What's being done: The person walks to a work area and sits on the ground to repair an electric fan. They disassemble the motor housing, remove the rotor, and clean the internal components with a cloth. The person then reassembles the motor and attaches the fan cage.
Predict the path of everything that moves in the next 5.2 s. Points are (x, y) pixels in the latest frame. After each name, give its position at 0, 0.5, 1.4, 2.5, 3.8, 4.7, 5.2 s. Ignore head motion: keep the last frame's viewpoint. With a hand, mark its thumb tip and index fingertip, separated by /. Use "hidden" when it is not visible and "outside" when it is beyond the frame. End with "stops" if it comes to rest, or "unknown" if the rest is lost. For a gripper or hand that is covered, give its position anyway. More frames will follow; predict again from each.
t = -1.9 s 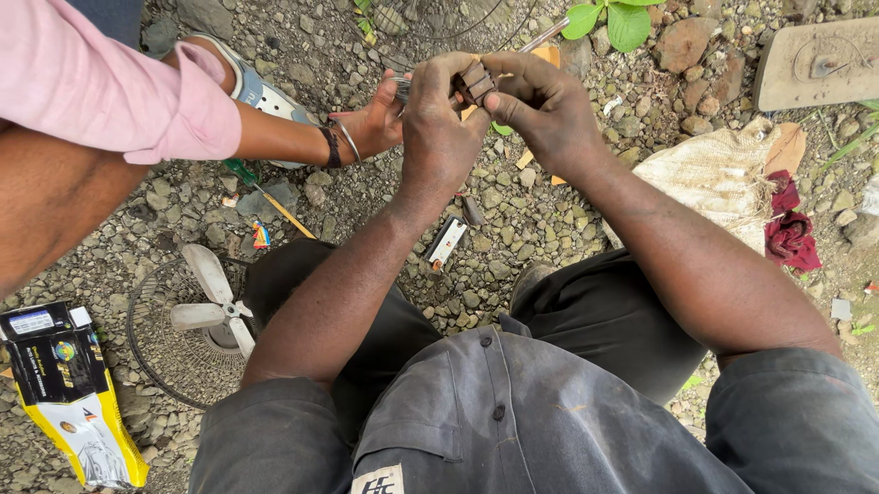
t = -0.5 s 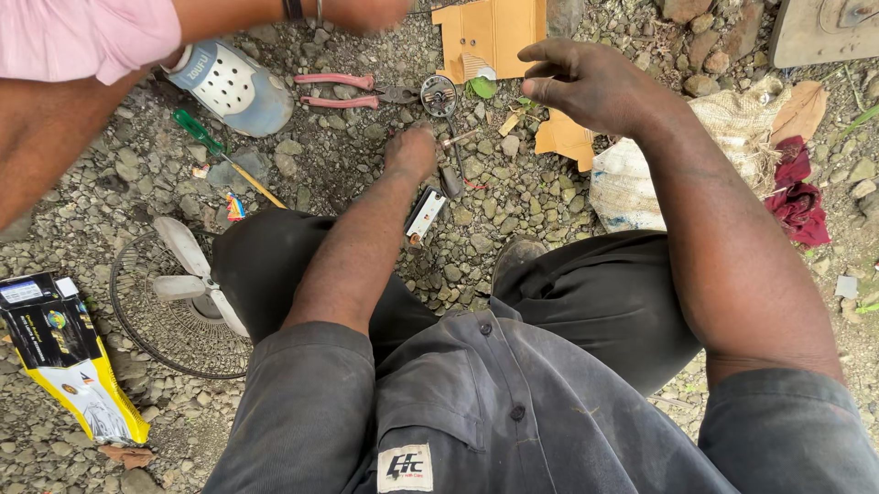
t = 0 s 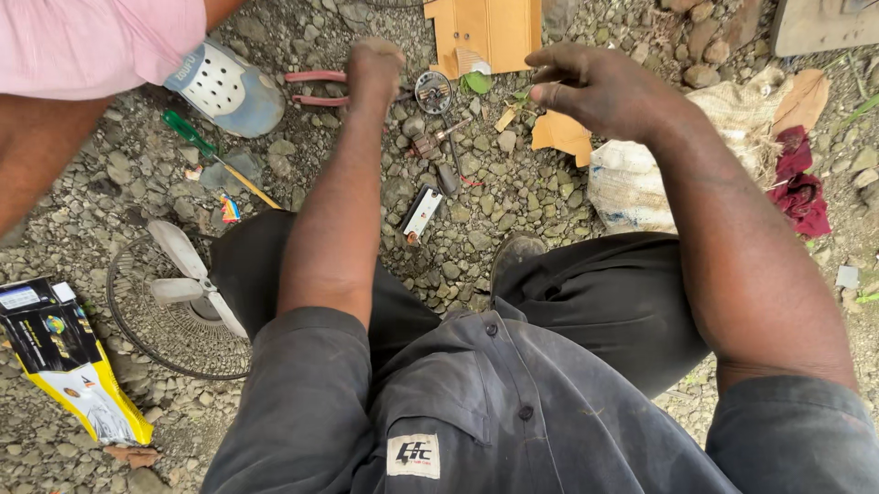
round metal motor end cap with wire: (433, 93) (428, 91) (414, 8) (455, 24) outside outside outside
left hand: (411, 59)/(409, 50) (418, 88)/(417, 69) (389, 1)/outside (485, 72)/(449, 14) outside outside outside
right hand: (532, 93)/(533, 55) (530, 99)/(531, 66) (462, 29)/(457, 39) outside outside (412, 3)/outside outside

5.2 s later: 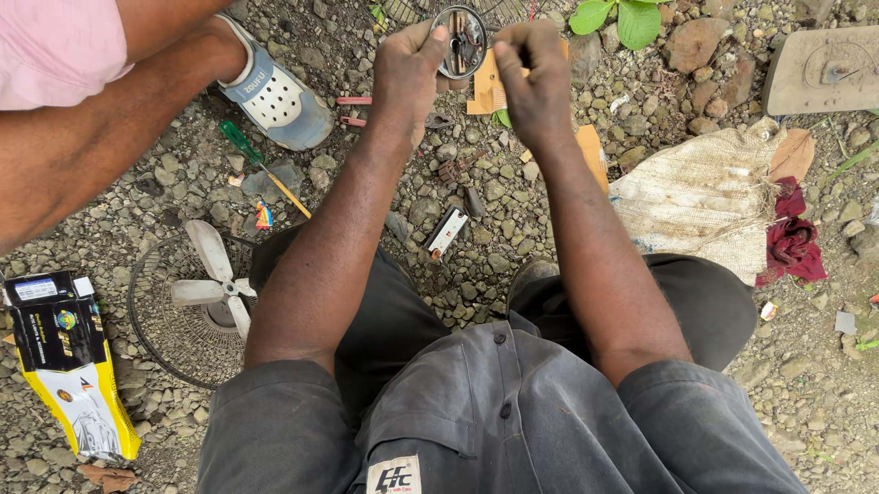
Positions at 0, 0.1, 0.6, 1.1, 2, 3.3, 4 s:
round metal motor end cap with wire: (459, 43) (456, 39) (463, 41) (468, 47) (526, 105) (522, 134) (522, 134)
left hand: (440, 31)/(460, 29) (438, 27)/(460, 28) (442, 28)/(461, 26) (445, 34)/(459, 26) (496, 75)/(490, 73) (415, 120)/(402, 128) (414, 123)/(403, 129)
right hand: (503, 46)/(507, 46) (531, 35)/(532, 37) (558, 43)/(561, 38) (619, 3)/(626, 16) (542, 103)/(532, 107) (542, 121)/(540, 109) (456, 151)/(449, 140)

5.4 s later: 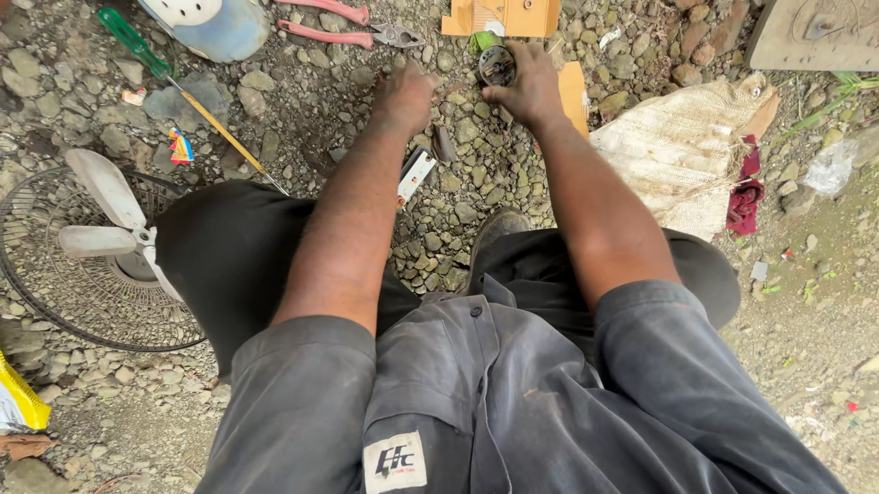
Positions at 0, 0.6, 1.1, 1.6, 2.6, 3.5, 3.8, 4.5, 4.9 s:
motor rotor with metal shaft: hidden (444, 54) (497, 44) (520, 65) hidden (527, 82) (549, 108) (545, 82) (549, 79)
round metal motor end cap with wire: (497, 66) (520, 28) (555, 26) (587, 36) (696, 376) (591, 10) (610, 33) (592, 23) (594, 19)
left hand: (423, 95)/(419, 74) (464, 33)/(461, 35) (527, 79)/(534, 24) (554, 123)/(582, 46) (630, 430)/(707, 375) (583, 101)/(600, 23) (600, 117)/(623, 43) (583, 111)/(594, 38) (582, 115)/(598, 34)
right hand: (486, 88)/(513, 40) (510, 68)/outside (555, 96)/outside (579, 115)/outside (729, 349)/outside (630, 85)/(711, 1) (629, 80)/outside (596, 71)/(638, 35) (598, 73)/(633, 29)

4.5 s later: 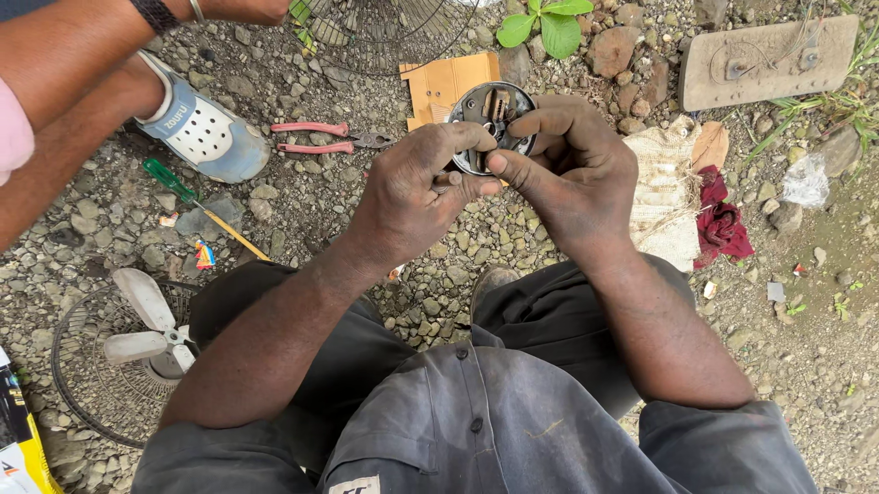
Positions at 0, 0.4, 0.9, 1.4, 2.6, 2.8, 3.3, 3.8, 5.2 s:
motor rotor with metal shaft: (446, 178) (449, 176) (432, 171) (442, 182) (421, 155) (390, 158) (412, 174) (445, 166) (510, 88)
round metal motor end cap with wire: (492, 128) (492, 125) (475, 147) (472, 151) (473, 146) (495, 129) (518, 107) (511, 102) (524, 84)
left hand: (497, 189)/(485, 141) (497, 192)/(486, 138) (470, 159)/(451, 105) (477, 150)/(444, 121) (466, 142)/(427, 99) (440, 132)/(409, 104) (446, 193)/(436, 130) (466, 186)/(463, 134) (501, 122)/(534, 57)
right hand: (495, 161)/(518, 133) (497, 162)/(514, 129) (478, 179)/(493, 146) (472, 185)/(486, 145) (474, 178)/(483, 122) (490, 161)/(509, 109) (510, 140)/(539, 92) (509, 138)/(530, 88) (495, 117)/(522, 65)

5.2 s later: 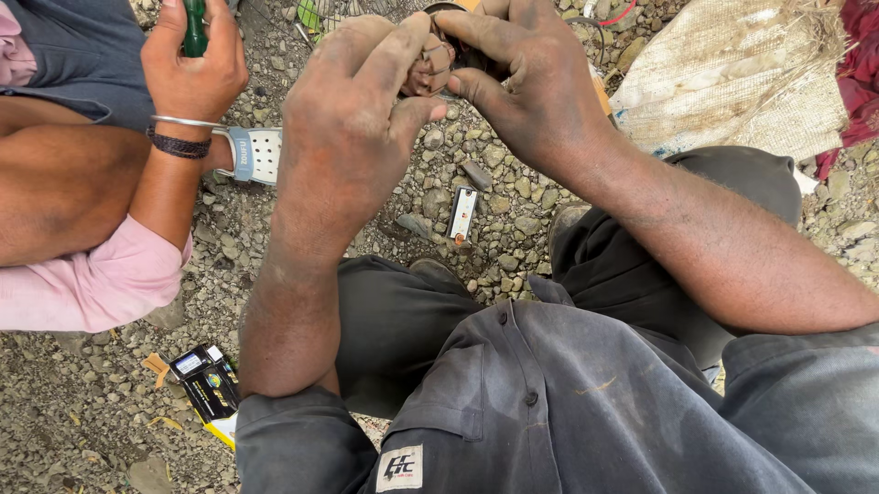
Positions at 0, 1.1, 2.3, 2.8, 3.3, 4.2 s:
motor rotor with metal shaft: (426, 66) outside outside outside outside outside
round metal motor end cap with wire: (460, 44) outside outside outside outside (482, 12)
left hand: (439, 100)/(429, 26) (483, 32)/outside (461, 36)/(436, 17) (450, 36)/(424, 27) (458, 50)/(435, 34) (449, 65)/(439, 37)
right hand: (447, 90)/(446, 28) outside outside outside outside (530, 14)/outside

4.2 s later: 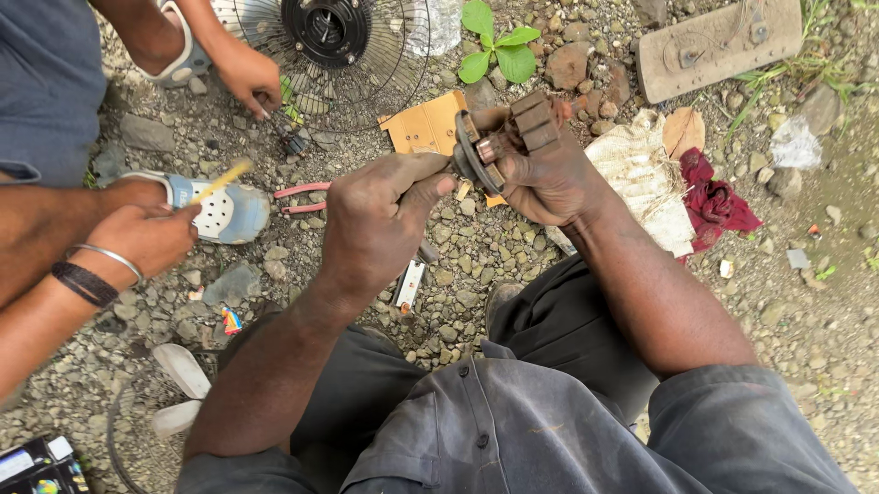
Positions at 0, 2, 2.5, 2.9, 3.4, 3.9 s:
motor rotor with metal shaft: (530, 123) (409, 120) (419, 157) (449, 185) (451, 198) (451, 198)
round metal motor end cap with wire: (474, 152) (498, 106) (533, 108) (564, 109) (601, 111) (590, 115)
left hand: (448, 184)/(442, 164) (373, 110)/(403, 112) (439, 160)/(437, 167) (463, 188)/(449, 196) (443, 145)/(441, 148) (440, 154)/(441, 146)
right hand: (508, 160)/(476, 121) (518, 102)/(530, 97) unknown

